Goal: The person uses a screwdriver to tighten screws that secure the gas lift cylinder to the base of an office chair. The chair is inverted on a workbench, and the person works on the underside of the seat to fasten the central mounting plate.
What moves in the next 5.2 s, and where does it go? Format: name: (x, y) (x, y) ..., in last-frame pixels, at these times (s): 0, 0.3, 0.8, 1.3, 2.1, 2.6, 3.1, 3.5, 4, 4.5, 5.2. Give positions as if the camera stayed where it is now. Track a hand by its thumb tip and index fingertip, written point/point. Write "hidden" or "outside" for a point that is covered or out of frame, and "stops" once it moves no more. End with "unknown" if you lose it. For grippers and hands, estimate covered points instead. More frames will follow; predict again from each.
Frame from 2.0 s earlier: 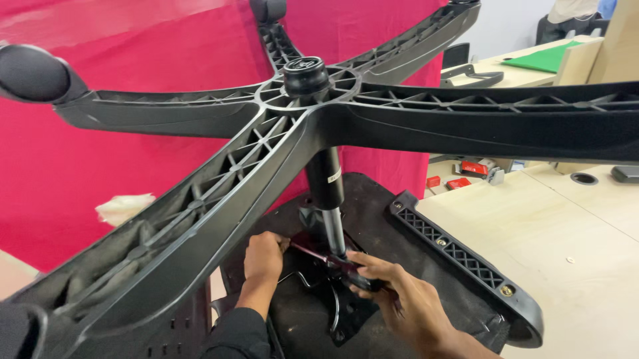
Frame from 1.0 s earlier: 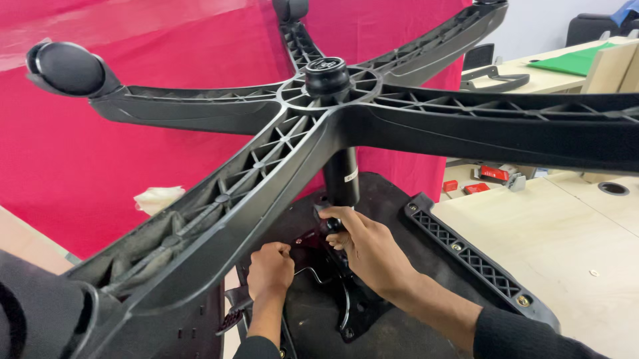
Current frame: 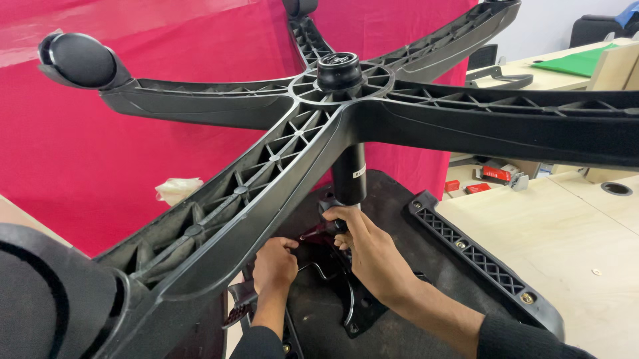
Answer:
black-handled screwdriver: (333, 227) (333, 228) (335, 228) (321, 224) (294, 199) (290, 203) (288, 198) (282, 201) (277, 200) (273, 198) (282, 206)
left hand: (287, 255)/(295, 246) (287, 255)/(294, 247) (286, 254)/(294, 245) (281, 243)/(289, 234) (278, 241)/(280, 235) (280, 242)/(283, 236) (281, 242)/(285, 237) (280, 242)/(283, 236) (282, 243)/(285, 240) (282, 243)/(285, 238) (280, 245)/(282, 234)
right hand: (350, 240)/(331, 215) (351, 237)/(330, 212) (352, 240)/(331, 214) (342, 243)/(315, 217) (287, 207)/(294, 183) (281, 204)/(292, 191) (291, 201)/(284, 181) (286, 201)/(268, 188) (285, 213)/(279, 198) (274, 208)/(276, 197) (277, 199)/(281, 190)

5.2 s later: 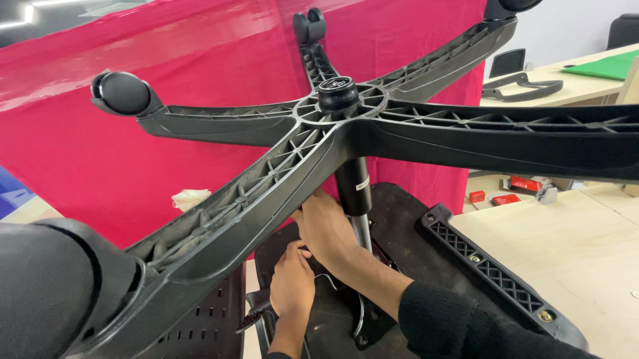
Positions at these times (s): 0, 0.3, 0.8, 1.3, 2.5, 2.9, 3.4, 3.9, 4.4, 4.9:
black-handled screwdriver: (302, 217) (308, 214) (307, 216) hidden (303, 212) (310, 216) (313, 224) (315, 231) (318, 236) (322, 241)
left hand: (300, 255)/(302, 245) (299, 254)/(295, 238) (300, 251)/(296, 239) (300, 253)/(296, 241) (303, 256)/(303, 248) (316, 259)/(316, 249) (313, 250)/(309, 249) (310, 243)/(304, 242) (318, 246)/(309, 241) (318, 251)/(316, 247)
right hand: (297, 210)/(301, 201) (308, 210)/(304, 200) (294, 210)/(302, 205) (300, 208)/(300, 202) (291, 213)/(300, 205) (302, 225)/(307, 204) (305, 231)/(310, 209) (306, 241)/(311, 219) (307, 247)/(316, 224) (310, 250)/(312, 228)

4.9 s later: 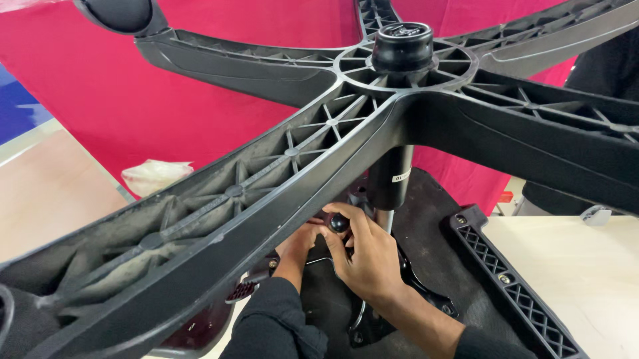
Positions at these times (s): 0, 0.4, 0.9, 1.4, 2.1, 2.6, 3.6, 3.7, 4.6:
black-handled screwdriver: (337, 223) (341, 221) (340, 222) (340, 223) (351, 225) (363, 221) (354, 214) (352, 215) (342, 208)
left hand: (324, 227)/(322, 222) (325, 223)/(322, 221) (321, 221)/(310, 197) (333, 213)/(323, 193) (324, 201)/(318, 184) (323, 221)/(319, 214) (325, 226)/(323, 218) (327, 224)/(325, 220) (324, 221)/(327, 221)
right hand: (322, 230)/(330, 207) (326, 229)/(335, 206) (326, 228)/(333, 205) (331, 231)/(335, 205) (335, 234)/(344, 207) (345, 232)/(356, 204) (333, 226)/(357, 199) (332, 226)/(356, 198) (323, 217)/(346, 195)

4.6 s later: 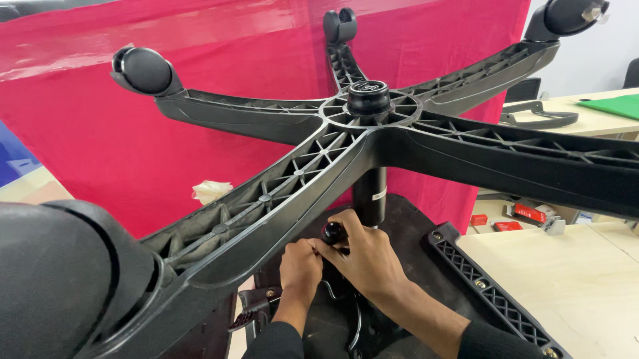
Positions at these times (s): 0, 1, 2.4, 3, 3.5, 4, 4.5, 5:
black-handled screwdriver: (332, 234) (323, 224) (325, 224) (325, 223) (323, 232) (327, 231) (315, 222) (312, 223)
left hand: (318, 251)/(320, 251) (318, 252)/(320, 251) (314, 257)/(313, 243) (305, 253)/(310, 248) (315, 258)/(316, 253) (316, 255)/(316, 255) (324, 254)/(319, 254) (323, 254)/(319, 255)
right hand: (316, 244)/(335, 222) (321, 238)/(325, 210) (322, 231)/(331, 202) (320, 234)/(330, 203) (316, 246)/(321, 214) (319, 245)/(326, 212) (312, 237)/(317, 205) (309, 233)/(312, 208)

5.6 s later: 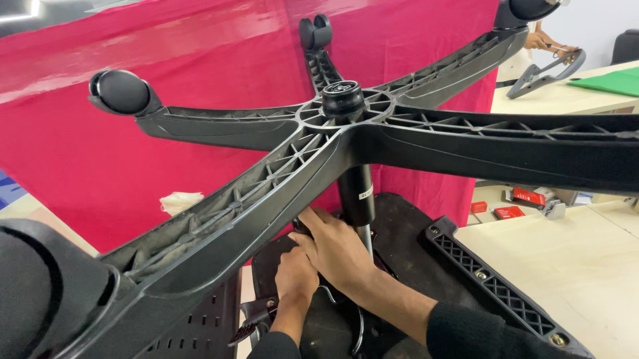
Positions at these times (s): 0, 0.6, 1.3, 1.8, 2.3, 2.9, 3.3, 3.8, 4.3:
black-handled screwdriver: (301, 227) (299, 221) (304, 219) (304, 221) (348, 261) (351, 257) (341, 245) (323, 230) (318, 226)
right hand: (295, 237)/(296, 207) (292, 225)/(296, 210) (298, 225)/(302, 208) (299, 228)/(307, 213) (341, 270)/(358, 247) (346, 268)/(363, 246) (330, 254)/(344, 234) (313, 240)/(324, 221) (307, 237)/(319, 217)

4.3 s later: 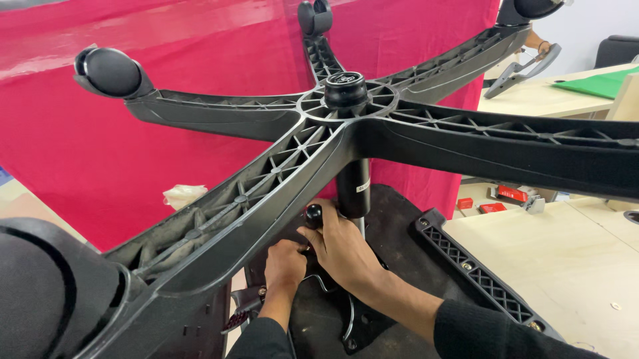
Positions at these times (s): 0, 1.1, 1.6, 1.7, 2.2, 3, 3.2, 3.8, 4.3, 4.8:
black-handled screwdriver: (313, 217) (342, 231) (338, 236) (347, 235) (346, 239) (342, 237) (340, 236) (306, 219) stops
left hand: (299, 253)/(304, 244) (293, 245)/(295, 240) (300, 247)/(303, 239) (299, 248)/(301, 240) (300, 249)/(301, 249) (281, 262)/(280, 257) (283, 269)/(282, 268) (286, 283)/(293, 271) (285, 282)/(293, 276) (285, 283)/(291, 276)
right hand: (302, 228)/(315, 208) (328, 242)/(340, 223) (322, 248)/(339, 231) (325, 243)/(343, 225) (328, 245)/(348, 232) (327, 243)/(348, 228) (324, 241)/(342, 226) (303, 209)/(299, 199) (312, 212)/(310, 207) (311, 210)/(306, 200)

